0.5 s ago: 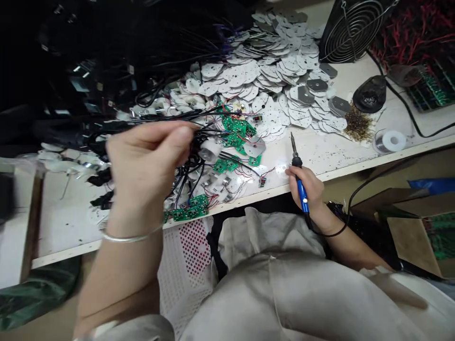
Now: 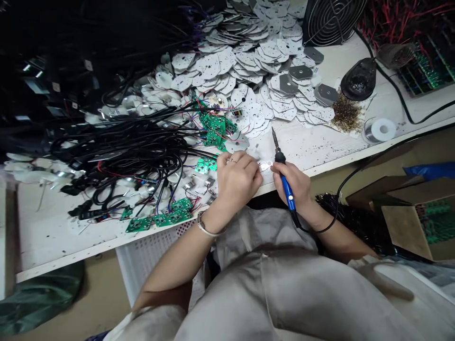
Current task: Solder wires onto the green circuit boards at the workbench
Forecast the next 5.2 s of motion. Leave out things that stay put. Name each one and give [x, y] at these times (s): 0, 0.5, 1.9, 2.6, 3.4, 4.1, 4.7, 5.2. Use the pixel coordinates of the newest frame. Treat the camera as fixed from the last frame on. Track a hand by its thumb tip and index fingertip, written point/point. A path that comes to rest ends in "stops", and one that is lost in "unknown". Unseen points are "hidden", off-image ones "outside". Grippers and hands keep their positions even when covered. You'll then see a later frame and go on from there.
blue soldering iron: [285, 180] [285, 182] [323, 192] [320, 193] [292, 179] [289, 181] [299, 180] [320, 189]
left hand: [259, 168]/[257, 173] [256, 173]/[256, 176] [257, 175]/[259, 180] [257, 174]/[259, 180] [252, 189]/[260, 183] [257, 174]/[255, 176] [253, 171]/[253, 174] [253, 171]/[253, 174]
right hand: [276, 175]/[271, 165] [277, 176]/[272, 166] [307, 182]/[296, 184] [303, 183]/[293, 185] [282, 175]/[278, 163] [280, 176]/[276, 166] [289, 179]/[288, 163] [304, 177]/[293, 178]

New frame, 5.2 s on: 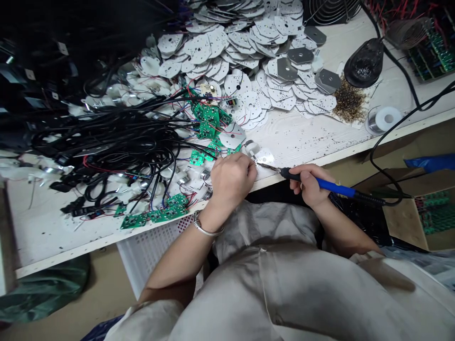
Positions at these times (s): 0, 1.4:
right hand: [302, 171]/[290, 172] [312, 169]/[300, 166]

